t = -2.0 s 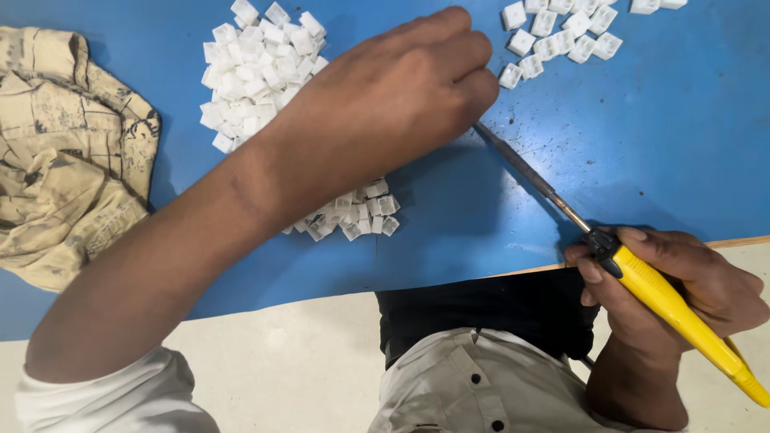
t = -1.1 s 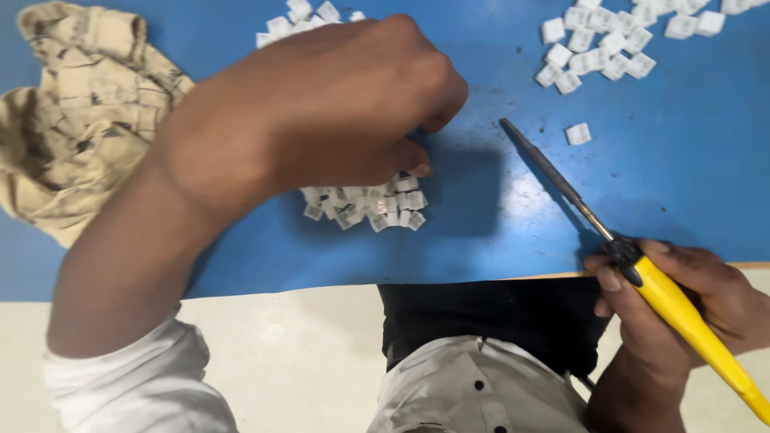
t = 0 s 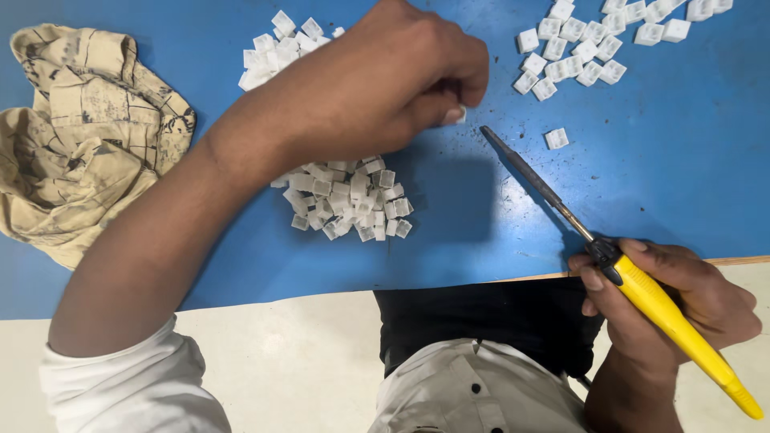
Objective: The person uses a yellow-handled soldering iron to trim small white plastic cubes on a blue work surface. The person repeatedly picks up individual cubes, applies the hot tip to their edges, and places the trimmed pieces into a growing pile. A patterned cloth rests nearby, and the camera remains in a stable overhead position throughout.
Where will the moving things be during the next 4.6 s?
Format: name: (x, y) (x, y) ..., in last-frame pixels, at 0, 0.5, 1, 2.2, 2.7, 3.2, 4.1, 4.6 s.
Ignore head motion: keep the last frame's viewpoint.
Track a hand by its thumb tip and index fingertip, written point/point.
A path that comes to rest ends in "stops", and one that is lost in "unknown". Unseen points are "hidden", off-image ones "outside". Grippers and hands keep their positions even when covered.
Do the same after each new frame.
small white plastic cube: (460, 114) (457, 112) (469, 118) hidden (467, 121) (497, 113) (563, 97) (563, 97)
left hand: (444, 116)/(447, 105) (443, 112)/(454, 108) (439, 109)/(438, 110) (457, 114)/(487, 102) (446, 107)/(437, 105) (452, 106)/(450, 103) (366, 61)/(410, 30) (375, 43)/(369, 23)

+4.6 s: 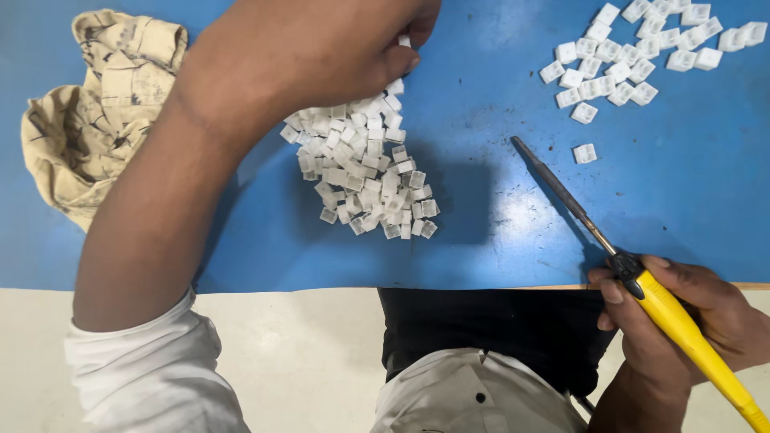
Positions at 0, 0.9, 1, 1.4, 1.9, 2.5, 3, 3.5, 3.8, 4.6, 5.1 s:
small white plastic cube: hidden hidden hidden hidden hidden (481, 126) (488, 131) hidden hidden (497, 126) (492, 133)
left hand: (407, 54)/(403, 36) (405, 63)/(391, 47) (401, 62)/(389, 50) (371, 62)/(363, 57) (463, 132)/(471, 125) (472, 147)/(472, 113) (476, 127)/(463, 122) (480, 118)/(473, 119) (484, 122)/(480, 117) (495, 116)/(515, 106) (471, 125)/(479, 120)
right hand: (619, 271)/(654, 257) (621, 271)/(656, 255) (619, 273)/(655, 254) (623, 271)/(659, 257) (611, 278)/(656, 266) (608, 278)/(651, 271) (608, 278)/(654, 269) (620, 279)/(660, 266) (627, 280)/(653, 266) (620, 291)/(661, 280) (608, 281)/(653, 271)

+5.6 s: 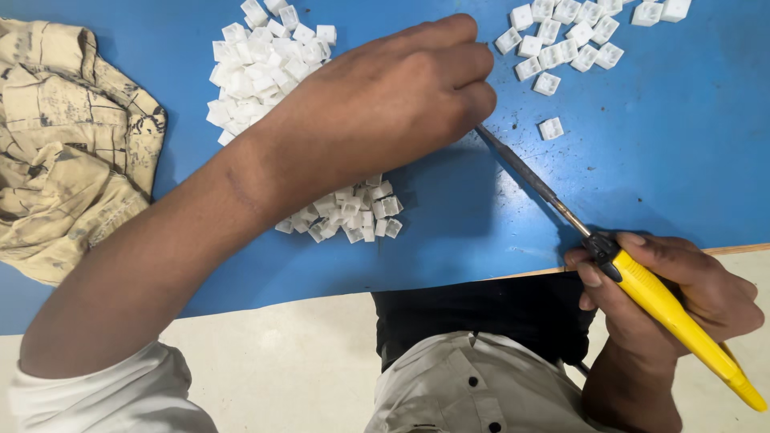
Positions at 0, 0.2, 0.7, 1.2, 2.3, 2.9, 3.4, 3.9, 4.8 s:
yellow-handled soldering iron: (606, 253) (609, 251) (606, 252) (631, 261) outside (766, 228) (691, 210) (732, 174) (682, 197)
small white plastic cube: (459, 112) (459, 110) (459, 105) (517, 84) hidden hidden hidden hidden hidden
small batch of white cubes: (570, 34) (570, 34) (570, 34) (570, 34) (579, 2) outside outside stops
large heap of white cubes: (267, 93) (267, 93) (267, 93) (267, 93) (267, 93) (267, 93) (267, 93) (335, 111) (306, 118)
left hand: (441, 118)/(448, 110) (449, 103)/(445, 104) (435, 97)/(458, 74) (472, 76)/outside (639, 42)/outside (666, 87)/outside (413, 113)/(397, 14) (460, 226)/(459, 104) (439, 157)/(440, 145)
right hand: (591, 257)/(632, 240) (592, 251)/(625, 232) (590, 254)/(631, 238) (626, 264)/(667, 254) outside (749, 241)/outside (659, 218)/(707, 220) (698, 188)/(747, 184) (655, 203)/(699, 204)

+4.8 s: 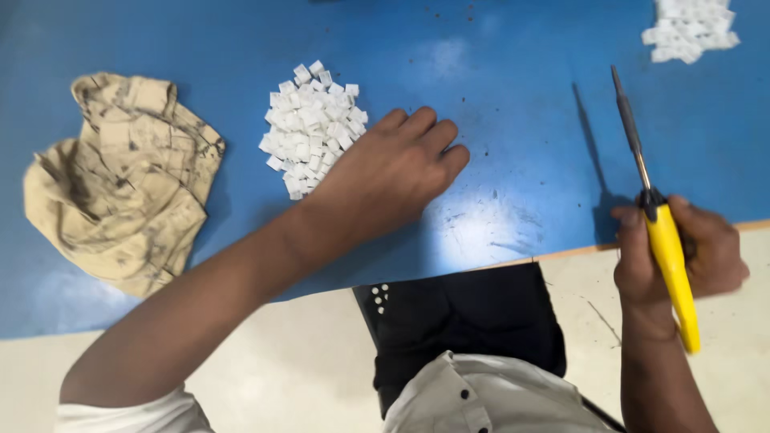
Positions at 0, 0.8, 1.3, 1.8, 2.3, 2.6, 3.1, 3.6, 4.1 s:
yellow-handled soldering iron: (654, 206) (657, 224) (662, 274) (601, 272) (602, 266) (597, 269) (615, 275) stops
large heap of white cubes: (319, 135) (292, 121) stops
left hand: (434, 171)/(435, 160) (425, 146)/(421, 146) (449, 131)/(431, 111) (439, 119)/(436, 116) (435, 111)/(437, 109) (436, 117)/(438, 117) (442, 113)/(442, 119) (445, 116)/(440, 124) (448, 107)/(444, 118)
right hand: (631, 212)/(670, 211) (638, 238)/(661, 239) (640, 274)/(662, 270) (593, 282)/(620, 264) (595, 277)/(616, 266) (592, 263)/(621, 243) (638, 282)/(603, 282) (642, 266)/(595, 278) (648, 272)/(600, 282)

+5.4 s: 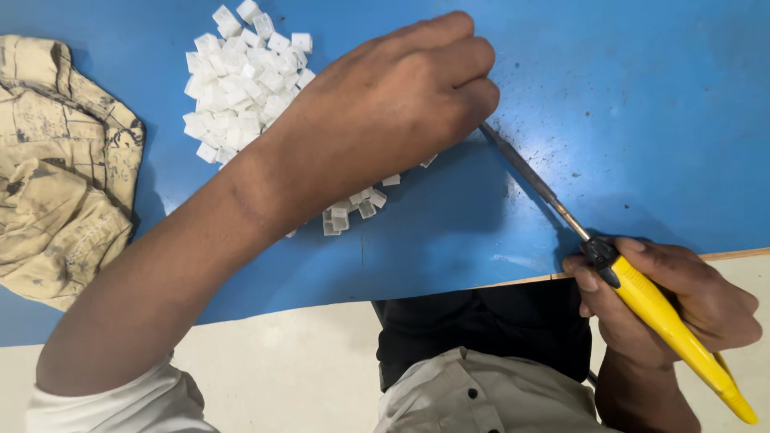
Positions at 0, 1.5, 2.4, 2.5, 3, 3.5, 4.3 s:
small white plastic cube: hidden (443, 113) (456, 110) (457, 109) (465, 107) hidden hidden
left hand: (448, 107)/(445, 110) (429, 110)/(449, 86) (440, 112)/(437, 112) (440, 108)/(440, 108) (434, 86)/(451, 82) (432, 107)/(436, 99) (441, 108)/(432, 110)
right hand: (586, 260)/(631, 243) (583, 261)/(625, 252) (614, 256)/(584, 258) (629, 246)/(586, 264) (604, 277)/(597, 251) (591, 265)/(633, 248) (625, 246)/(583, 263)

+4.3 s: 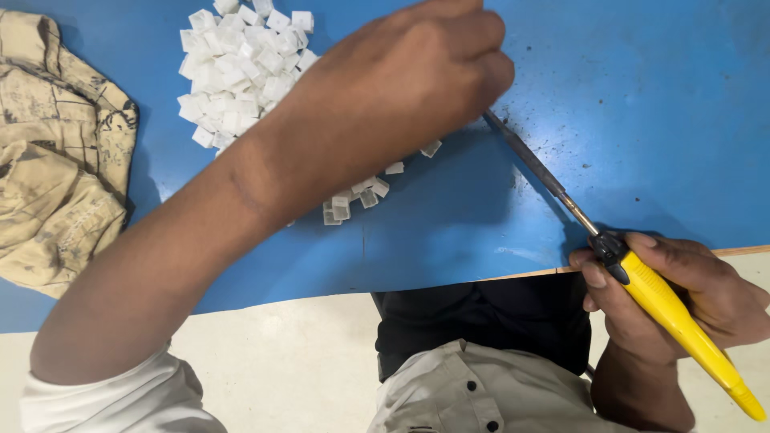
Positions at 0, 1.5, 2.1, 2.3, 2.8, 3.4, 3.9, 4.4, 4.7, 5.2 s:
left hand: (452, 94)/(444, 96) (441, 98)/(437, 97) (456, 100)/(452, 100) (451, 86)/(457, 84) (437, 99)/(446, 91) (450, 96)/(452, 94) (444, 96)/(445, 81) (417, 113)/(412, 105) (454, 107)/(450, 100) (445, 98)/(436, 99)
right hand: (631, 240)/(588, 257) (589, 254)/(634, 240) (592, 249)/(624, 231) (597, 255)/(637, 239) (590, 257)/(631, 239) (592, 249)/(623, 237) (592, 254)/(634, 236) (591, 251)/(630, 237) (587, 255)/(629, 239) (587, 256)/(630, 240)

